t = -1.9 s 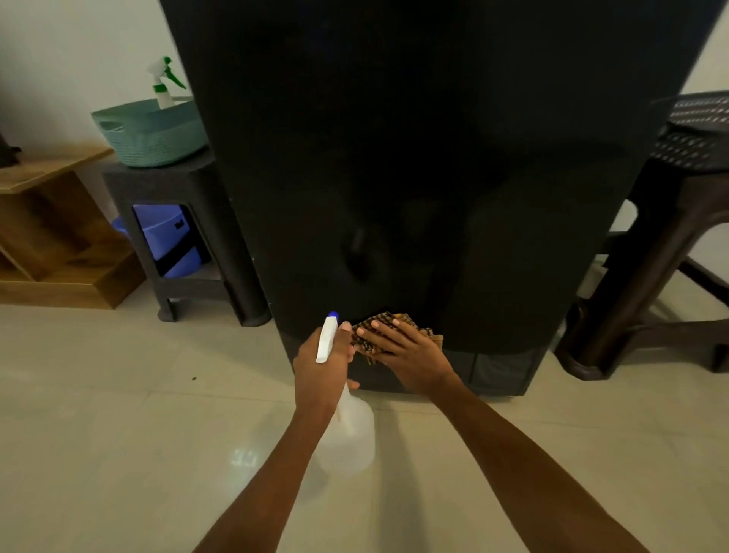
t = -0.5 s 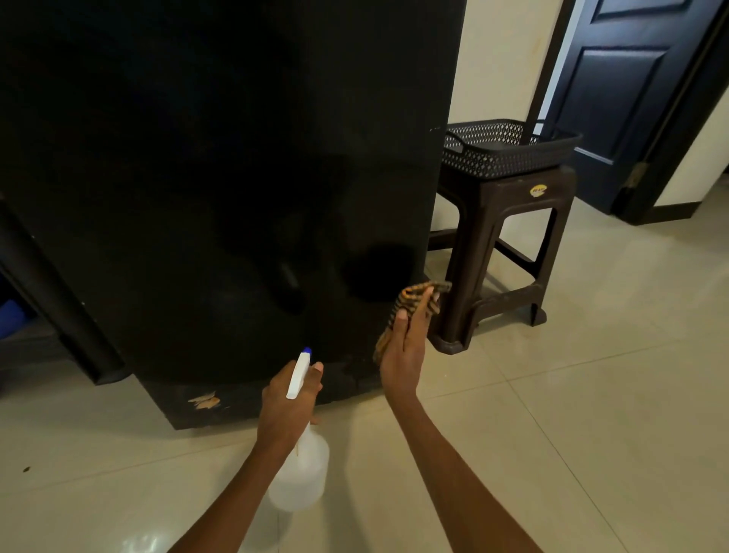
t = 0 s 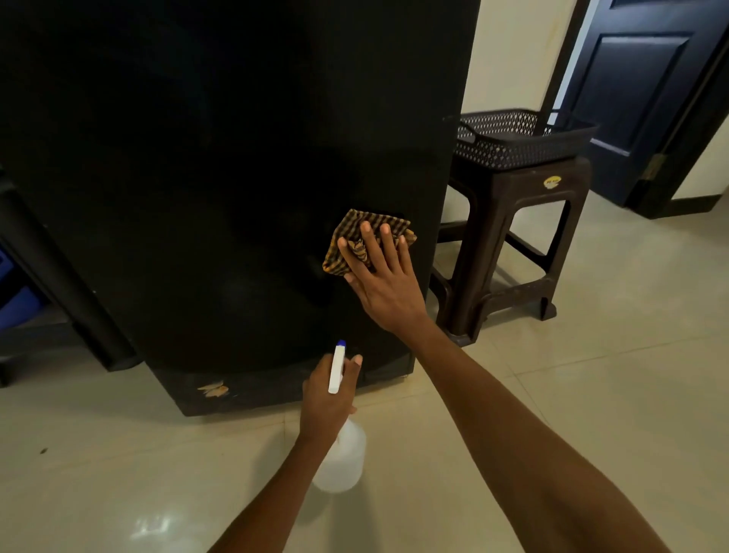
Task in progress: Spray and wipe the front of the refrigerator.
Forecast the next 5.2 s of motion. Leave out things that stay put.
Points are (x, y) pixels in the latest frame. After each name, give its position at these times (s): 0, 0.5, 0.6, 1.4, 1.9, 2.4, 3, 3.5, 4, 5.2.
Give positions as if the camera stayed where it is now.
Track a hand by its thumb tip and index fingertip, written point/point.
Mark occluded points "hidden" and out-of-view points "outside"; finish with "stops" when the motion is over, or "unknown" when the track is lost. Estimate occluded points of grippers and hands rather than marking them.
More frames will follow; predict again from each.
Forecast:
white spray bottle with blue nozzle: (343, 439) (386, 462) (385, 459) (392, 473) (393, 477) (354, 483) (318, 482) (283, 503) (262, 515) (133, 521)
brown checkered cloth: (366, 241) (373, 251) (378, 260) (391, 289) (392, 289) (363, 308) (325, 319) (300, 326) (292, 329) (277, 345)
left hand: (357, 360)/(353, 370) (395, 379)/(381, 383) (391, 379)/(377, 383) (393, 391)/(384, 401) (381, 400)/(373, 407) (338, 403)/(336, 412) (294, 417)/(285, 421) (250, 424)/(248, 435) (216, 434)/(225, 449) (152, 429)/(148, 426)
right hand: (351, 276)/(350, 239) (362, 286)/(360, 252) (368, 294)/(364, 262) (382, 320)/(375, 290) (385, 321)/(376, 291) (365, 343)/(342, 314) (329, 351)/(298, 327) (308, 359)/(272, 336) (300, 362)/(262, 340) (283, 382)/(249, 347)

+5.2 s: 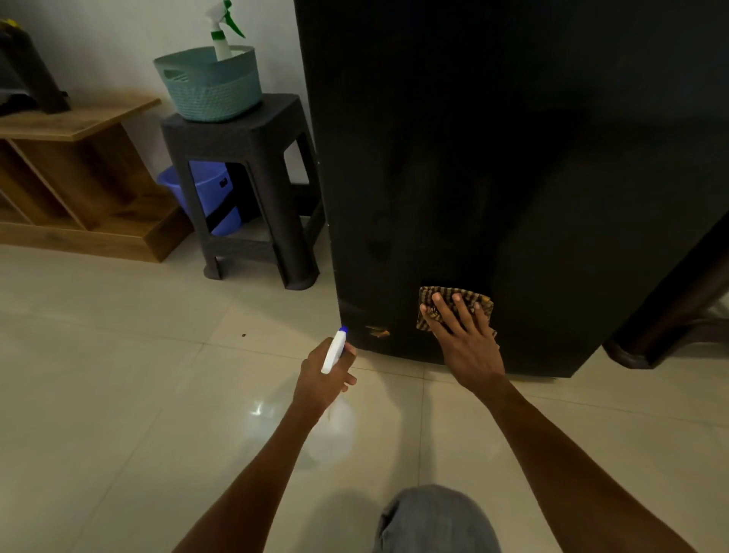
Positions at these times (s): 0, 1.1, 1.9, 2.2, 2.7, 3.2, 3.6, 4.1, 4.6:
white spray bottle with blue nozzle: (334, 416) (342, 402) (366, 412) (384, 414) (445, 401) (443, 397) (380, 360) (427, 357) (363, 351)
brown checkered cloth: (454, 309) (372, 301) (449, 337) (455, 332) (518, 351) (508, 366) (432, 356) (578, 346) (471, 255)
left hand: (354, 351)/(346, 346) (336, 354)/(332, 354) (368, 374)/(355, 366) (386, 369)/(374, 368) (452, 355)/(445, 357) (444, 350)/(426, 350) (398, 346)/(386, 346) (448, 337)/(444, 338) (383, 325)/(376, 329)
right hand: (450, 345)/(429, 304) (370, 325)/(346, 302) (455, 361)/(440, 331) (429, 361)/(423, 325) (500, 371)/(503, 343) (520, 358)/(529, 368) (450, 348)/(454, 361) (580, 328)/(618, 338) (437, 292)/(440, 245)

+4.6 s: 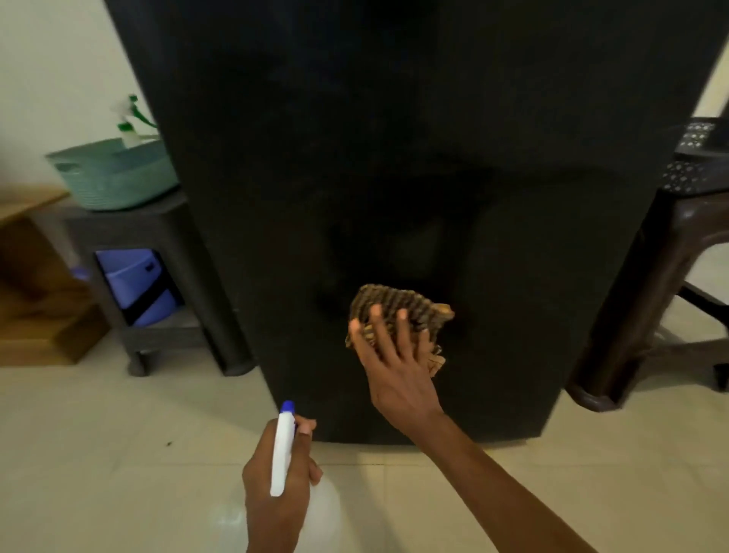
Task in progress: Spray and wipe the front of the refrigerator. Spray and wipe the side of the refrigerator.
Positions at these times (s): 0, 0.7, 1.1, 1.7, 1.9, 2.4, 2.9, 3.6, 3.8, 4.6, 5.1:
white spray bottle with blue nozzle: (285, 462) (182, 458) (34, 420) hidden hidden hidden hidden hidden outside outside outside
brown checkered cloth: (399, 323) (277, 367) (296, 383) hidden hidden hidden hidden hidden hidden outside outside
left hand: (307, 423)/(302, 428) (200, 417)/(203, 420) (77, 373)/(85, 377) unknown
right hand: (372, 368)/(360, 318) (295, 413)/(268, 401) (281, 358)/(278, 369) unknown

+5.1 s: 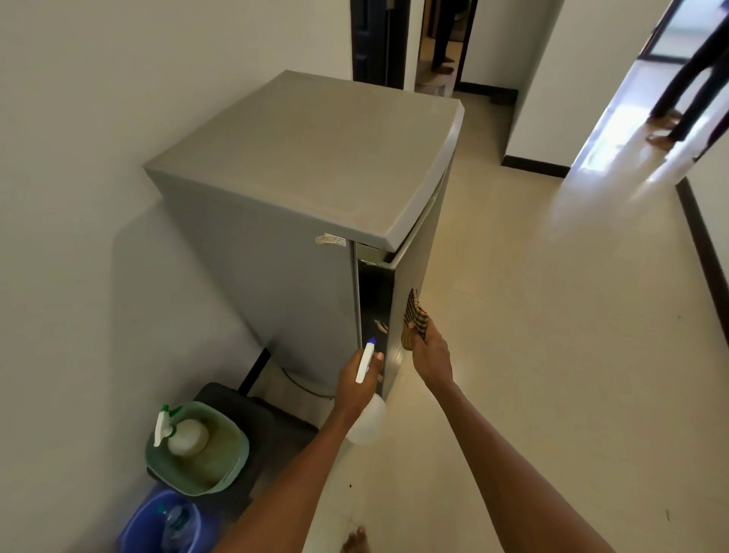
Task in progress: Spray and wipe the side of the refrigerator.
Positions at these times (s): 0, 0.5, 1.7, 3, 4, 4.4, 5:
white spray bottle with blue nozzle: (369, 408) (372, 391) (373, 403) (375, 406) (377, 442) (380, 444) (379, 453)
brown checkered cloth: (415, 317) (400, 302) (400, 335) (400, 332) (397, 354) (394, 362) (392, 371)
left hand: (379, 356)/(377, 355) (378, 348)/(375, 351) (376, 369)/(377, 367) (376, 373)/(379, 371) (377, 407)/(378, 409) (379, 407)/(380, 411) (379, 417)/(379, 421)
right hand: (416, 326)/(419, 314) (375, 336)/(407, 292) (386, 350)/(401, 326) (383, 348)/(401, 323) (380, 367)/(399, 349) (378, 377)/(396, 358) (378, 386)/(393, 364)

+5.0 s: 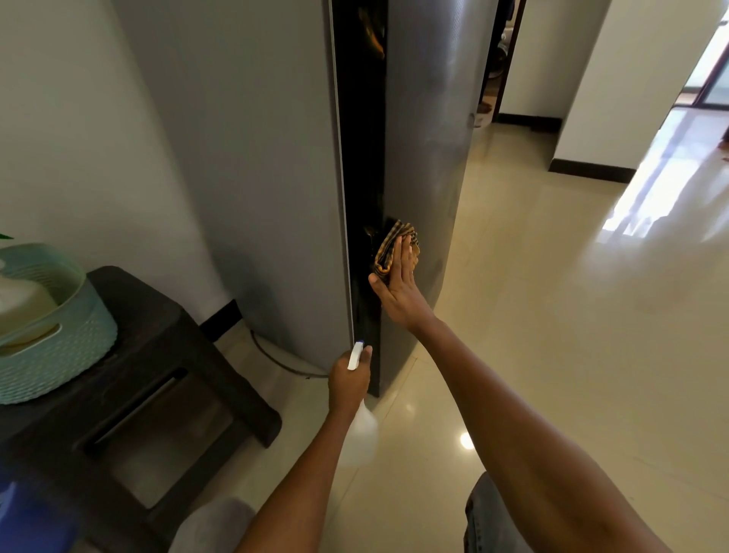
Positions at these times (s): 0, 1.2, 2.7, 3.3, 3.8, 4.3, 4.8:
white spray bottle with blue nozzle: (361, 420) (357, 443) (325, 249) (340, 227) (341, 252) (326, 288) (325, 325)
brown checkered cloth: (396, 249) (394, 266) outside outside outside (382, 98) (380, 172)
left hand: (368, 349)/(368, 362) (362, 369)/(360, 386) (333, 151)/(338, 164) (343, 122)/(349, 138) (342, 153)/(346, 164) (327, 197)/(331, 207) (326, 247)/(329, 254)
right hand: (370, 276)/(400, 238) (371, 291)/(400, 259) outside outside (342, 51)/outside (351, 142)/(334, 98) (349, 210)/(337, 170)

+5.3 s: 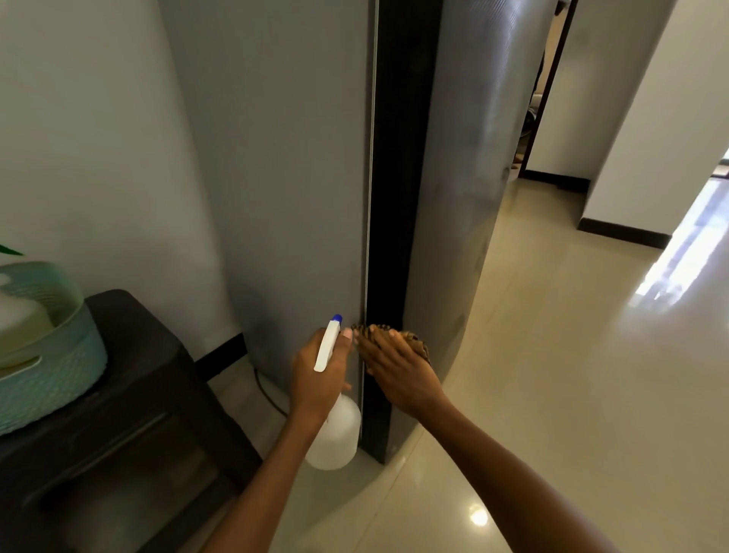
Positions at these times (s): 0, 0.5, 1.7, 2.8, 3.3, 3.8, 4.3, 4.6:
white spray bottle with blue nozzle: (337, 413) (333, 446) (316, 492) outside outside outside outside (620, 14)
brown checkered cloth: (393, 341) (388, 401) (411, 463) outside outside (725, 28) (611, 40) (560, 59)
left hand: (344, 334)/(346, 337) (339, 383)/(337, 382) (335, 425)/(336, 424) outside outside outside (612, 1)/outside (588, 8)/(587, 14)
right hand: (374, 370)/(363, 335) (377, 425)/(359, 395) (416, 494)/(404, 482) outside/(646, 67) outside outside/(698, 40) (609, 27)/(598, 44) (555, 46)/(543, 63)

